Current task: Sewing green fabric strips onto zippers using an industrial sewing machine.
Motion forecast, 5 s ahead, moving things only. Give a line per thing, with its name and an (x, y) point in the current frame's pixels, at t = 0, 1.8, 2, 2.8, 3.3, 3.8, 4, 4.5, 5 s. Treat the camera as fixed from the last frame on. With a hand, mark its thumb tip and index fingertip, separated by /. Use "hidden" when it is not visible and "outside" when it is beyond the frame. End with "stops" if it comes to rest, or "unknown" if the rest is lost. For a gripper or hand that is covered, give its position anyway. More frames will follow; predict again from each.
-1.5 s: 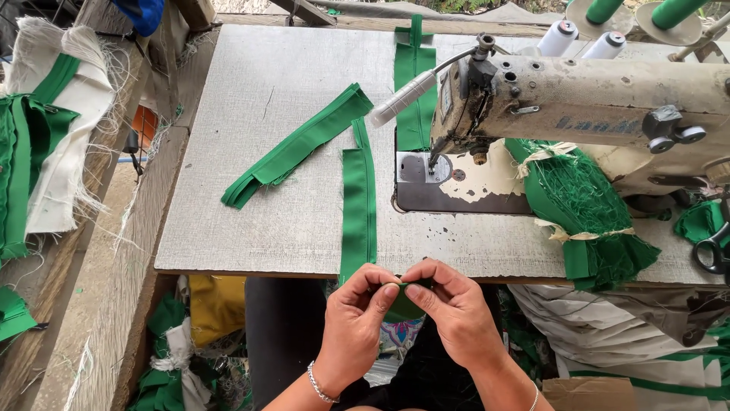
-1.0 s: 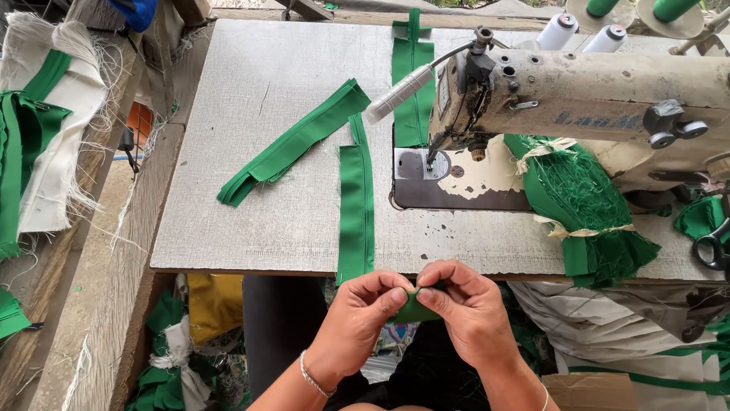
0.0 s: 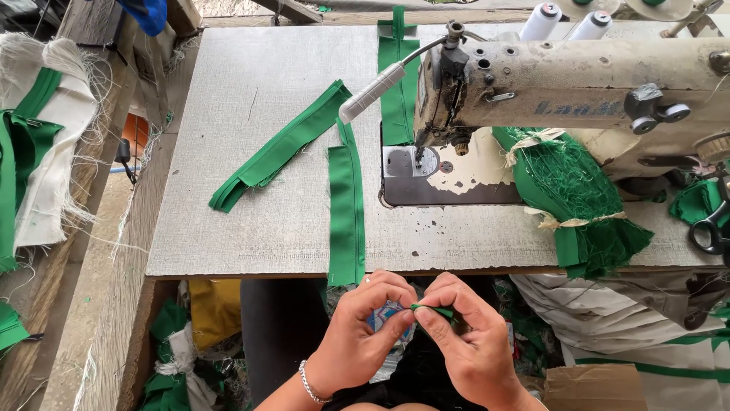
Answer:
green zipper with fabric strip attached: (346, 205) (367, 210) (377, 212) (376, 208) (384, 232) (411, 230) stops
green fabric strip: (433, 312) (373, 273) (379, 277) (390, 284) (407, 322) (433, 251) (432, 252) (434, 249) (435, 239)
left hand: (416, 311)/(412, 314) (368, 234)/(370, 232) (377, 236)/(378, 235) (392, 255)/(390, 256) (388, 220)/(391, 186) (415, 257)/(413, 214) (417, 251)/(416, 215) (416, 250)/(416, 214) (415, 259)/(416, 216)
right hand: (420, 309)/(424, 316) outside outside (402, 255)/(400, 256) (423, 320)/(429, 323) (427, 215)/(431, 212) (425, 214)/(428, 212) (423, 215)/(440, 208) (445, 264)/(451, 259)

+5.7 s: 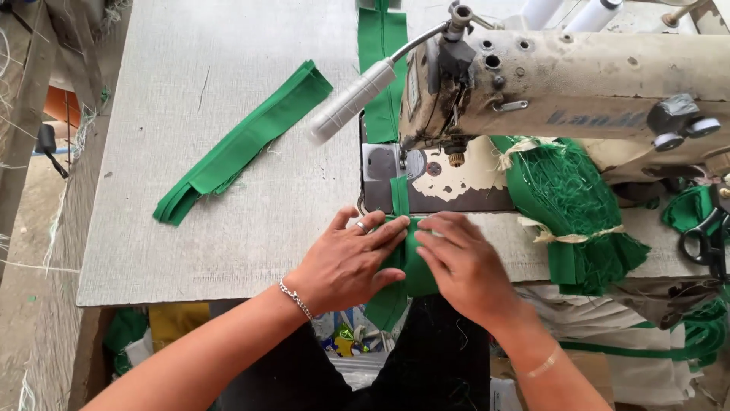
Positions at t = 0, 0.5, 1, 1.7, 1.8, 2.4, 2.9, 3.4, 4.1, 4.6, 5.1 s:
green zipper with fabric strip attached: (395, 257) (398, 249) (397, 250) (397, 245) (397, 246) (389, 246) (387, 245) (389, 240) (388, 242) (387, 232) (388, 228)
green fabric strip: (420, 263) (415, 255) (412, 252) (411, 249) (410, 249) (428, 239) (421, 232) (423, 232) (421, 231) (420, 234) (424, 226)
left hand: (405, 275)/(402, 230) (404, 286)/(399, 232) (406, 288)/(401, 232) (409, 287)/(400, 228) (410, 286)/(400, 228) (412, 229)/(401, 179) (417, 230)/(405, 172) (415, 225)/(406, 170) (409, 228)/(404, 172) (408, 215)/(402, 166) (406, 217)/(401, 170)
right hand: (417, 247)/(415, 235) (410, 253)/(408, 230) (408, 250)/(408, 226) (410, 253)/(407, 227) (410, 254)/(406, 226) (409, 202)/(404, 181) (413, 197)/(406, 175) (414, 193)/(407, 172) stops

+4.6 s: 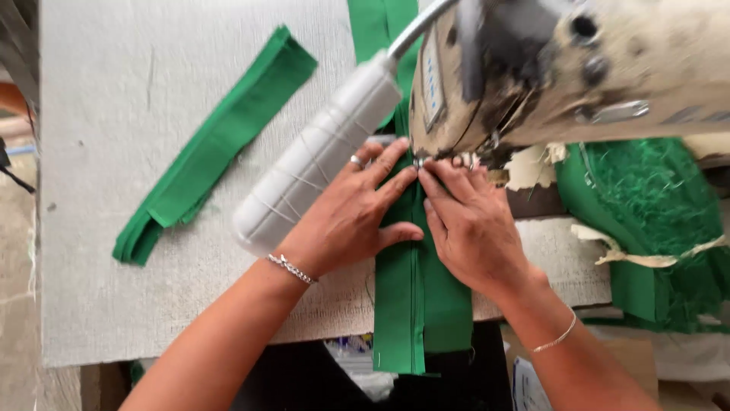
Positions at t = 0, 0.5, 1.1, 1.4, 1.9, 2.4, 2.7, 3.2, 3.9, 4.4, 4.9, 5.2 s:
green zipper with fabric strip attached: (399, 253) (400, 245) (393, 267) (391, 249) (398, 247) (398, 301) (401, 302) (400, 256) (400, 259) (398, 256) (403, 250) (404, 238)
green fabric strip: (443, 265) (447, 250) (444, 266) (439, 250) (453, 287) (458, 307) (460, 311) (471, 300) (461, 302) (444, 289) (452, 264) (451, 251)
left hand: (425, 231)/(414, 166) (422, 233)/(414, 169) (422, 245)/(414, 181) (419, 244)/(411, 182) (427, 238)/(424, 183) (452, 374)/(453, 357) outside/(461, 394) (412, 286)/(413, 233) (414, 288)/(422, 222) (412, 286)/(417, 222) (410, 268)/(420, 219) (411, 256)/(423, 211)

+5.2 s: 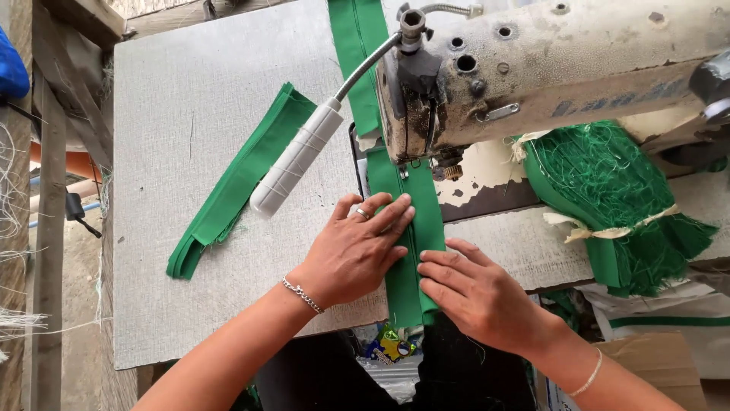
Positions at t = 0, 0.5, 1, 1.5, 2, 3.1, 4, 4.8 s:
green zipper with fabric strip attached: (397, 234) (389, 194) (376, 134) (375, 133) (374, 134) (361, 77) (355, 74) (355, 74)
green fabric strip: (428, 234) (421, 198) (411, 145) (406, 138) (404, 135) (385, 67) (375, 75) (375, 75)
green zipper with fabric strip attached: hidden hidden hidden hidden hidden hidden (244, 159) (334, 328)
left hand: (405, 250)/(411, 211) (406, 253)/(407, 223) (403, 234)/(405, 208) (397, 249)/(404, 222) (401, 255)/(407, 225) (394, 215)/(392, 159) (266, 132)/(261, 132) (366, 329)/(356, 313)
right hand: (432, 291)/(421, 284) (426, 267)/(417, 261) (415, 213)/(416, 210) (421, 221)/(414, 220) (423, 225)/(414, 222) (442, 183)/(423, 161) (439, 178)/(439, 155) (440, 181)/(442, 161)

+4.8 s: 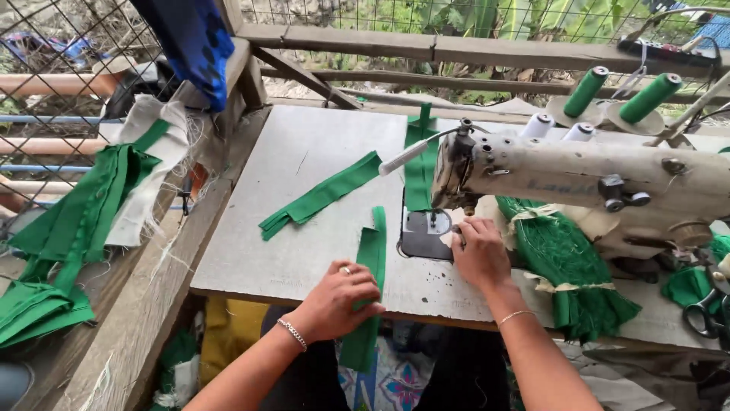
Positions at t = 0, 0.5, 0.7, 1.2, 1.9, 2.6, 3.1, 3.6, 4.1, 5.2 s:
green zipper with fabric strip attached: (367, 285) (365, 269) stops
green fabric strip: hidden hidden hidden (504, 258) (427, 338) (423, 334) (420, 339) (421, 338) (421, 347) (413, 348)
left hand: (383, 304)/(378, 293) (368, 266)/(372, 231) (365, 262)/(367, 229) (370, 267)/(377, 257) (429, 353)/(422, 325) (419, 335)/(421, 318) (414, 332)/(416, 327) (413, 321)/(410, 330) (413, 328)/(416, 334) (410, 334)/(414, 332)
right hand: (455, 233)/(459, 222) (505, 253)/(517, 256) (526, 247)/(546, 250) (513, 258)/(510, 256) (442, 327)/(439, 333) (428, 341)/(425, 323) (428, 338)/(424, 331) (433, 323)/(430, 335) (429, 334)/(429, 337) (423, 344)/(425, 338)

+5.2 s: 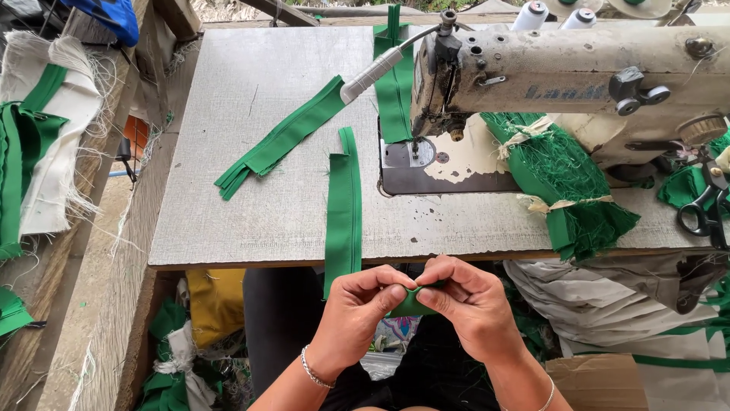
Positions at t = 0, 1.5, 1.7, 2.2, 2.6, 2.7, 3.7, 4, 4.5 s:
green zipper with fabric strip attached: (343, 215) (343, 215) (351, 220) (397, 224) (396, 216) (396, 216) (397, 210) stops
green fabric strip: (411, 303) (407, 301) (417, 272) (426, 232) (424, 221) stops
left hand: (406, 290)/(409, 286) (359, 210)/(364, 189) (363, 207)/(360, 175) (408, 225)/(403, 191) (408, 220)/(402, 191) (408, 220)/(402, 190) stops
right hand: (421, 296)/(422, 290) (425, 271)/(427, 275) (424, 293)/(426, 296) (413, 195)/(417, 194) (411, 190)/(415, 184) (411, 190)/(415, 184) (410, 207)/(408, 186) stops

